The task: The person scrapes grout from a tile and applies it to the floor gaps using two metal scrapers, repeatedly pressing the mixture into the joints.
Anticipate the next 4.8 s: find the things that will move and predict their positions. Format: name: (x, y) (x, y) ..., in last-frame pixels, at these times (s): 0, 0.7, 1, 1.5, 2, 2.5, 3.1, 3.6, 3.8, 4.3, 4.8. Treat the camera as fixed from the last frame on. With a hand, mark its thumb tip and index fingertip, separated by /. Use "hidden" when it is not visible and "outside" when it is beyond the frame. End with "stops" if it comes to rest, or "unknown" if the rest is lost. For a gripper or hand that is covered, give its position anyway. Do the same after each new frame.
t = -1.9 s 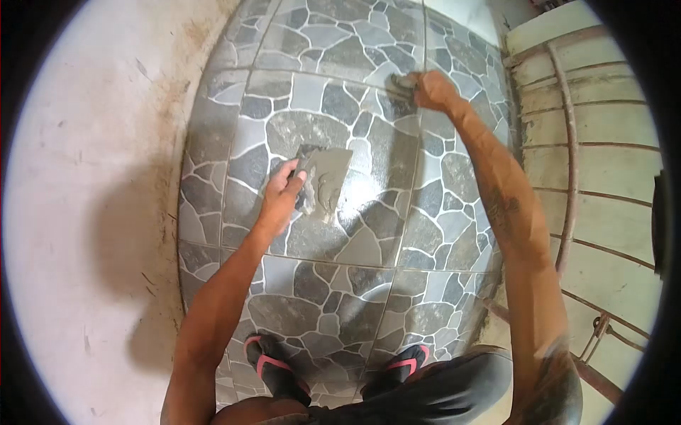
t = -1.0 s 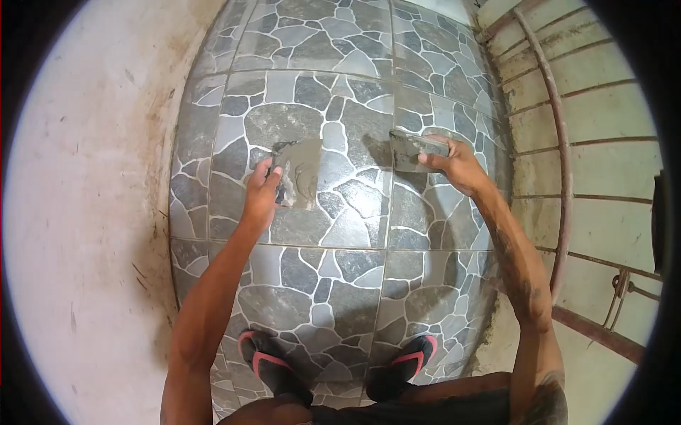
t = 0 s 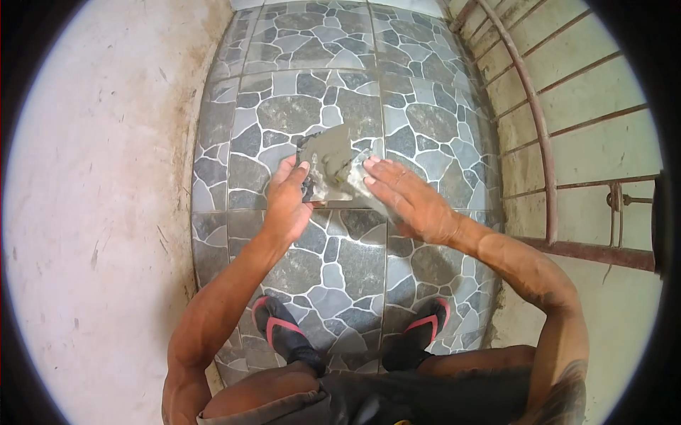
wide metal scraper covered with grout: (325, 163) (318, 170) (325, 175) (321, 175) (312, 183) (317, 187) (294, 187) (251, 205) (233, 252) (230, 302) (229, 318)
small metal scraper with gray grip: (370, 186) (424, 163) (379, 181) (340, 197) (349, 183) (344, 170) (313, 167) (254, 180) (227, 140) (197, 116) (194, 127)
left hand: (304, 163)/(311, 153) (298, 166)/(301, 156) (306, 169)/(309, 160) (303, 172)/(311, 165) (292, 173)/(300, 167) (301, 175)/(307, 168) (277, 180)/(282, 175) (231, 212)/(236, 207) (210, 254)/(215, 248) (213, 302)/(219, 292) (213, 322)/(217, 310)
right hand: (399, 214)/(368, 181) (438, 176)/(427, 159) (409, 197)/(380, 172) (394, 210)/(344, 195) (385, 193)/(349, 173) (368, 175)/(347, 164) (333, 166)/(312, 164) (257, 173)/(253, 169) (222, 142)/(230, 137) (198, 119)/(206, 109) (199, 133)/(199, 124)

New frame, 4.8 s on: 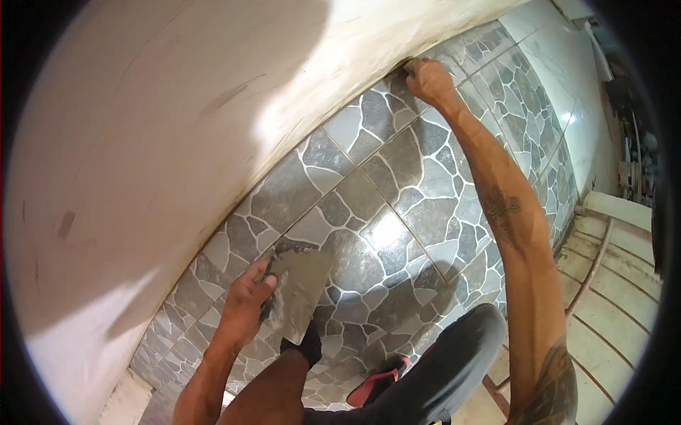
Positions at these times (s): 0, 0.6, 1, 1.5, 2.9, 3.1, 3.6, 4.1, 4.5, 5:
wide metal scraper covered with grout: (297, 290) (315, 289) (289, 293) (286, 278) (286, 233) (290, 237) (293, 236) (282, 247) (276, 267) (263, 274)
small metal scraper with gray grip: (410, 68) (335, 128) (423, 62) (304, 147) (385, 265) (365, 262) (359, 280) (372, 160) (350, 121) (292, 165)
left hand: (274, 281)/(281, 265) (287, 276)/(292, 258) (266, 284)/(273, 267) (263, 272)/(271, 255) (252, 235)/(255, 210) (257, 234)/(254, 211) (267, 233)/(268, 212) (257, 246)/(259, 232) (252, 266)/(251, 251) (240, 279)/(239, 263)
right hand: (408, 79)/(415, 72) (339, 140)/(340, 125) (418, 65)/(427, 63) (309, 156)/(316, 135) (418, 285)/(387, 257) (400, 283)/(367, 253) (393, 289)/(356, 269) (379, 171)/(381, 156) (350, 134)/(358, 119) (298, 181)/(300, 161)

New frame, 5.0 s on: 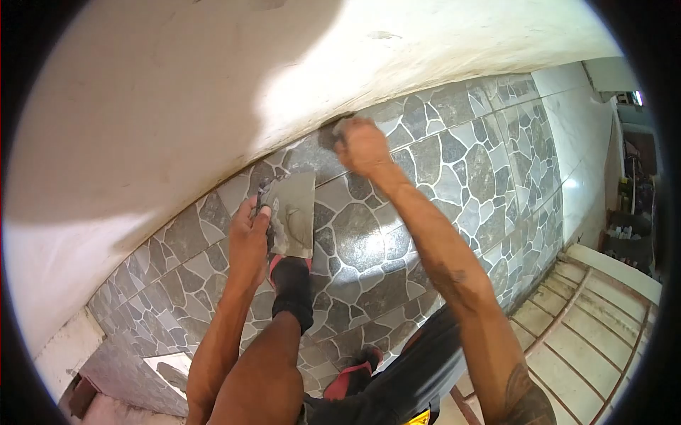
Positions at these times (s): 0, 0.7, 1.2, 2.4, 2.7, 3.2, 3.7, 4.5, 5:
wide metal scraper covered with grout: (289, 215) (268, 222) (250, 236) (282, 211) (258, 231) (243, 234) (310, 207) (307, 204) (350, 192)
small metal scraper with gray grip: (339, 131) (313, 140) (467, 90) (450, 98) (481, 89) (477, 87) (408, 103) (382, 182) (383, 238)
left hand: (267, 211)/(267, 199) (248, 221)/(251, 208) (231, 233)/(235, 223) (263, 205)/(267, 193) (239, 226)/(241, 214) (226, 228)/(227, 217) (290, 200)/(294, 186) (288, 203)/(291, 194) (329, 192)/(333, 181)
right hand: (340, 145)/(347, 129) (311, 149)/(320, 134) (464, 92)/(471, 92) (448, 100)/(457, 98) (481, 88)/(488, 88) (471, 86)/(476, 85) (407, 112)/(412, 108) (391, 185)/(382, 172) (397, 266)/(380, 237)

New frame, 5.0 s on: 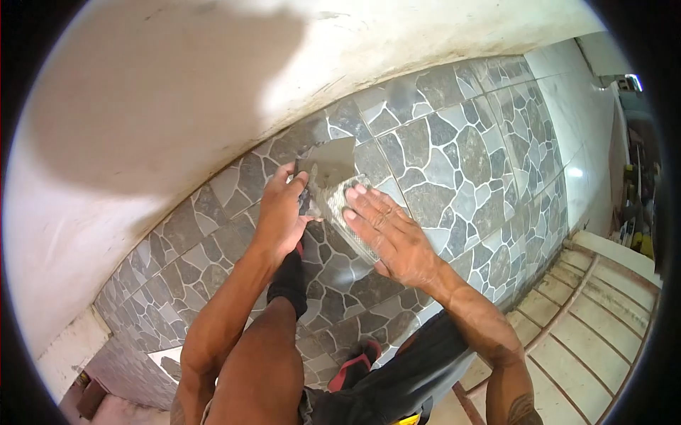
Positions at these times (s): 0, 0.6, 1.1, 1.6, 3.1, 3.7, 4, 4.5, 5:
wide metal scraper covered with grout: (326, 173) (346, 177) (364, 176) (368, 169) (349, 175) (316, 204) (343, 194) (360, 182) (364, 188)
small metal scraper with gray grip: (354, 215) (441, 210) (396, 223) (451, 204) (487, 103) (471, 106) (466, 107) (455, 110) (444, 120)
left hand: (303, 173)/(309, 164) (319, 167)/(322, 154) (346, 166)/(352, 155) (349, 149)/(350, 140) (341, 154)/(341, 152) (301, 188)/(302, 178) (328, 174)/(331, 167) (345, 162)/(348, 154) (350, 167)/(352, 161)
right hand: (374, 244)/(348, 212) (454, 230)/(441, 201) (436, 261)/(404, 226) (468, 215)/(461, 198) (486, 115)/(491, 98) (473, 123)/(473, 108) (465, 123)/(467, 105) (455, 128)/(456, 110) (442, 139)/(444, 118)

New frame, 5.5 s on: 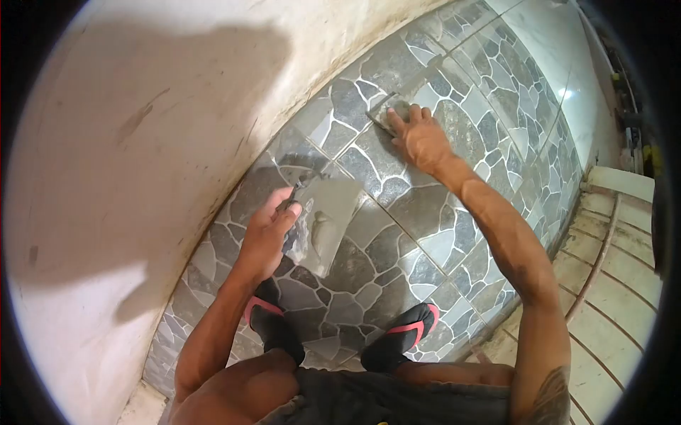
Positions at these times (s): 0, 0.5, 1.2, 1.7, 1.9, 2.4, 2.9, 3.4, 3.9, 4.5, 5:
wide metal scraper covered with grout: (322, 221) (309, 202) (307, 194) (293, 190) (290, 200) (284, 200) (282, 199) (279, 197) (279, 196) (297, 206) (280, 203)
small metal scraper with gray grip: (390, 115) (387, 132) (352, 192) (372, 180) (372, 134) (357, 152) (349, 155) (344, 163) (356, 162) (336, 217) (341, 156)
left hand: (297, 208)/(300, 195) (285, 191)/(290, 178) (284, 183)/(285, 168) (268, 186)/(270, 173) (269, 190)/(270, 175) (260, 191)/(262, 177) (259, 193)/(263, 178) (256, 194)/(259, 179) (256, 190)/(260, 177) (278, 195)/(280, 179) (256, 195)/(259, 181)
right hand: (399, 138)/(396, 113) (397, 155)/(393, 128) (391, 216)/(354, 189) (399, 206)/(373, 178) (382, 162)/(372, 132) (375, 176)/(363, 152) (367, 183)/(354, 155) (360, 189)/(348, 161) (384, 193)/(366, 158) (374, 232)/(336, 209) (350, 182)/(341, 155)

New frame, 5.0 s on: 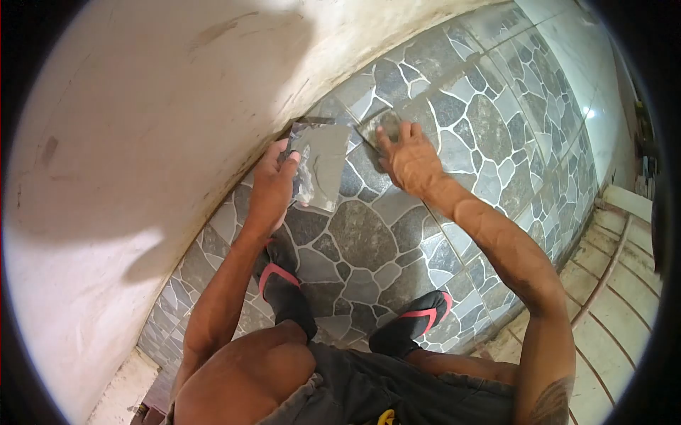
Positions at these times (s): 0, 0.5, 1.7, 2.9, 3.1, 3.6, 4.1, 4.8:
wide metal scraper covered with grout: (318, 166) (316, 161) (326, 167) (372, 145) (367, 136) (348, 153) (359, 175) (322, 164)
small metal scraper with gray grip: (381, 131) (392, 146) (409, 105) (422, 150) (471, 117) (494, 82) (482, 43) (425, 82)
left hand: (296, 154)/(299, 142) (294, 152)/(297, 139) (304, 156)/(306, 143) (349, 137)/(352, 126) (342, 129)/(347, 117) (327, 144)/(330, 135) (340, 162)/(344, 154) (301, 146)/(305, 137)
right hand: (387, 157)/(381, 129) (406, 169)/(399, 144) (422, 130)/(418, 110) (454, 187)/(436, 148) (483, 142)/(479, 116) (503, 83)/(499, 82) (487, 49)/(493, 48) (429, 91)/(429, 84)

